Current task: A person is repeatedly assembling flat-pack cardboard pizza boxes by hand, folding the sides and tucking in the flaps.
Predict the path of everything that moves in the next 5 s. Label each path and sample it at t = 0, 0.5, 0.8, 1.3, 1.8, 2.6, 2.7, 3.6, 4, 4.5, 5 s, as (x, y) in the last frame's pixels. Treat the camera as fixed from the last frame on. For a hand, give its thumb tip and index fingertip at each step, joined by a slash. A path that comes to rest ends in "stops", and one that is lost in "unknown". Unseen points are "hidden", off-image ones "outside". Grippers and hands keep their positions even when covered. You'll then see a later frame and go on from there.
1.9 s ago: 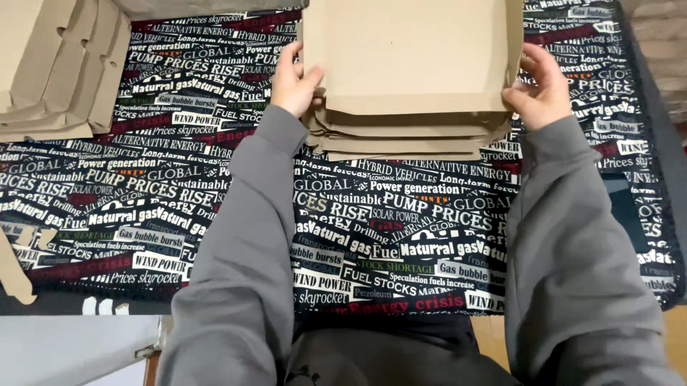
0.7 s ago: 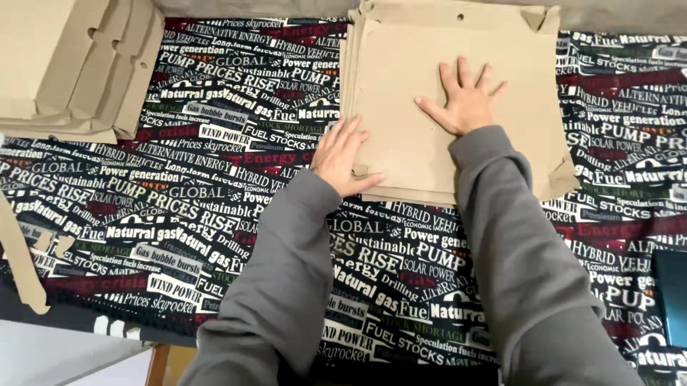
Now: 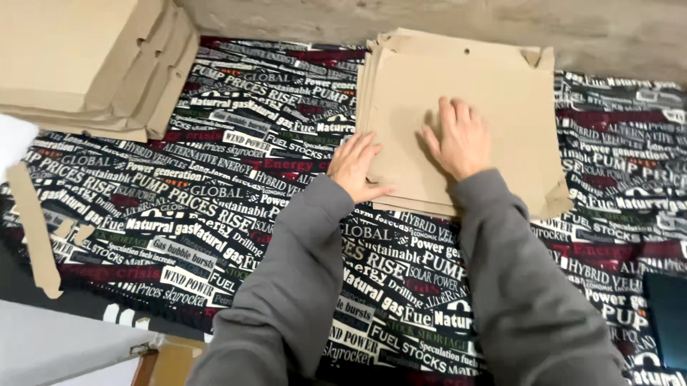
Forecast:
brown cardboard pizza box lid: (64, 41) (64, 41) (5, 41) (12, 27) (177, 161) (299, 308) (277, 291) outside (483, 139) (486, 127) (466, 124)
left hand: (397, 184)/(381, 142) (262, 84)/(246, 65) (84, 95)/(87, 53) (48, 74)/(57, 44) (166, 220)/(166, 204) (225, 372)/(227, 335) (214, 361)/(210, 325) (49, 314)/(9, 285) (329, 178)/(342, 170) (382, 190)/(369, 145) (343, 167)/(345, 151)
right hand: (426, 128)/(447, 96) (397, 254)/(403, 245) (398, 254)/(403, 243) (398, 253)/(403, 243) (398, 251)/(398, 243) (413, 234)/(410, 231) (412, 235)/(409, 231) (413, 235)/(408, 228) (602, 199)/(535, 165) (544, 186)/(550, 170) (569, 181)/(551, 170)

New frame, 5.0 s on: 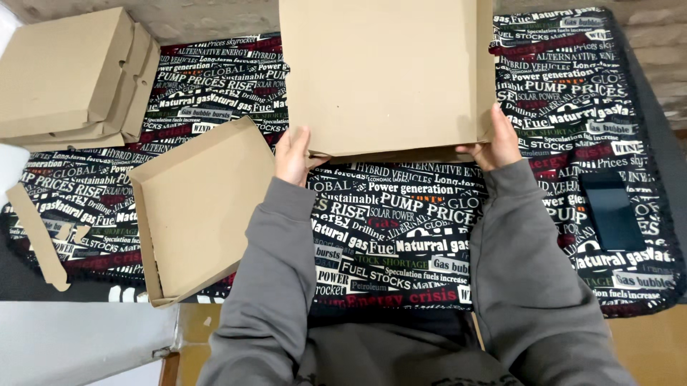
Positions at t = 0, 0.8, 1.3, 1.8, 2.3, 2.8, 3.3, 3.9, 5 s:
brown cardboard pizza box lid: (386, 66) (403, 135) (390, 157) (401, 111) (408, 55) (407, 70) (399, 72) stops
brown cardboard pizza box base: (208, 210) (208, 210) (208, 210) (208, 210) (208, 210) (208, 210) (213, 208) (207, 171) (273, 171)
left hand: (301, 134)/(302, 121) (297, 142)/(292, 128) (300, 151)/(300, 134) (291, 141)/(291, 127) (328, 96)/(322, 84) (313, 142)/(296, 118) (157, 264)/(125, 266) (115, 246)/(134, 240) (218, 212)/(214, 203)
right hand: (495, 105)/(481, 100) (550, 96)/(518, 90) (500, 138)/(490, 123) (514, 118)/(530, 89) (494, 113)/(502, 96) (478, 126)/(483, 125) (454, 122)/(458, 110) (416, 150)/(410, 143) (374, 195)/(364, 159)

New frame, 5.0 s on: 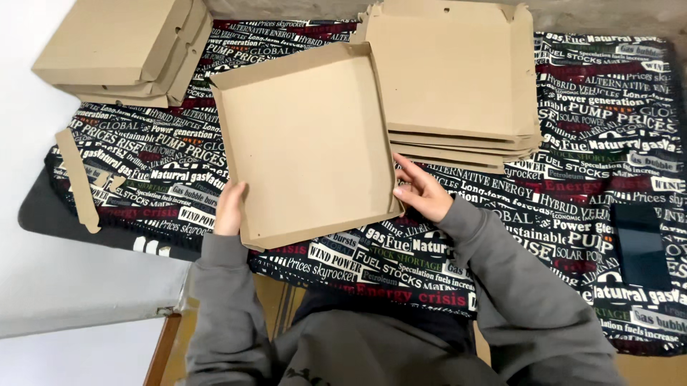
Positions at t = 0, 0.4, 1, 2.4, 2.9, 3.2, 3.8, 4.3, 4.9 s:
brown cardboard pizza box base: (306, 148) (309, 160) (351, 228) (456, 55) (437, 71) (443, 76) (440, 73) (441, 75) (445, 75)
left hand: (244, 183)/(240, 175) (244, 197)/(240, 184) (269, 229)/(267, 198) (383, 38)/(370, 40) (366, 81)/(359, 53) (391, 113)/(375, 81) (391, 117)/(377, 80) (351, 90)/(337, 63) (161, 75)/(137, 60)
right hand: (397, 189)/(393, 153) (404, 219)/(391, 163) (463, 143)/(442, 131) (526, 105)/(538, 78) (514, 115)/(524, 104) (519, 120)/(530, 117) (406, 100)/(428, 74) (405, 101)/(425, 73) (430, 214)/(433, 188)

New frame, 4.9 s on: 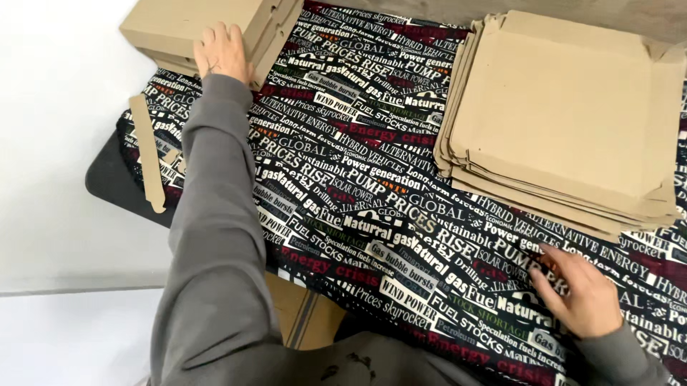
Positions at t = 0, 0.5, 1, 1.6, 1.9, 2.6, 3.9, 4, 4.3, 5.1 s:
brown cardboard pizza box lid: (199, 15) (197, 12) outside (283, 107) (405, 260) (505, 317) (591, 266) (594, 268) (592, 267) (548, 259)
left hand: (252, 60)/(231, 41) (241, 48)/(219, 16) (182, 27)/(192, 18) (205, 223)/(216, 203) (324, 330)/(327, 319) (417, 368)/(419, 343) (417, 326)/(414, 266) (429, 349)/(416, 269) (435, 374)/(420, 282) (395, 302)/(393, 270)
right hand: (529, 278)/(538, 250) (565, 324)/(573, 310) (551, 331)/(557, 312) (545, 334)/(549, 310) (551, 336)/(553, 314) (616, 336)/(622, 304) (682, 374)/(680, 335) (677, 371)/(670, 337) (679, 373)/(671, 347) outside/(662, 350)

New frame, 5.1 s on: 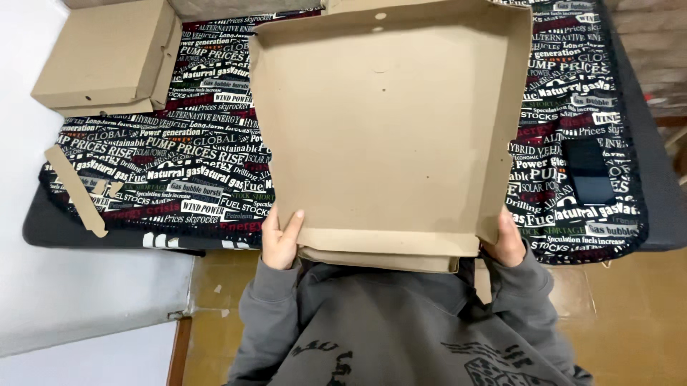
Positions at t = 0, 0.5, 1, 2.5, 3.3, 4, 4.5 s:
brown cardboard pizza box lid: (386, 134) (402, 183) (408, 186) (404, 29) stops
brown cardboard pizza box base: (381, 261) (381, 261) (381, 261) (381, 261) (383, 201) (382, 193) (392, 124)
left hand: (305, 213)/(294, 189) (293, 230)/(294, 213) (293, 231)/(295, 216) (314, 83)/(305, 76) (300, 248)/(303, 232) (309, 256)/(300, 231) (301, 204)/(297, 191)
right hand: (492, 197)/(488, 173) (563, 103)/(545, 93) (578, 101)/(560, 88) (493, 206)/(494, 196) (460, 269)/(456, 233) (459, 260)/(459, 234) (488, 207)/(499, 184)

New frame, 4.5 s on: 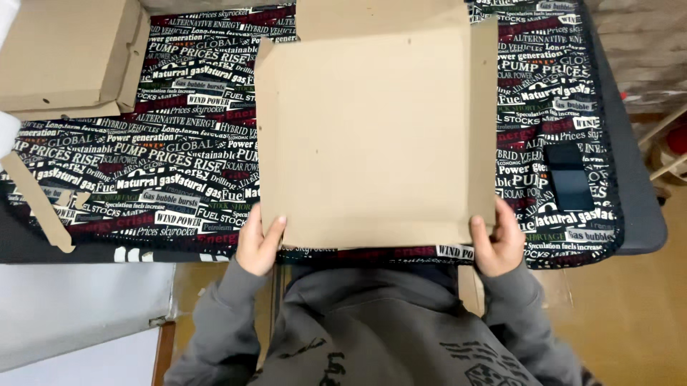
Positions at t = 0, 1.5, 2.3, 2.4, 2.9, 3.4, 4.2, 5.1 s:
brown cardboard pizza box base: (376, 139) (374, 35) (380, 39) stops
brown cardboard pizza box lid: (59, 51) (59, 51) (57, 43) (48, 38) (113, 11) (365, 182) (113, 107) (402, 212)
left hand: (283, 216)/(279, 202) (315, 94)/(308, 77) (108, 77)/(71, 37) (67, 77)/(55, 21) (107, 89)/(103, 64) (298, 251)/(310, 233) (125, 246)/(101, 222) (278, 236)/(269, 206)
right hand: (473, 217)/(485, 193) (346, 62)/(359, 35) (344, 64)/(359, 34) (344, 63)/(359, 33) (346, 66)/(360, 32) (441, 139)/(431, 124) (443, 202)/(452, 180) (546, 190)/(513, 155)

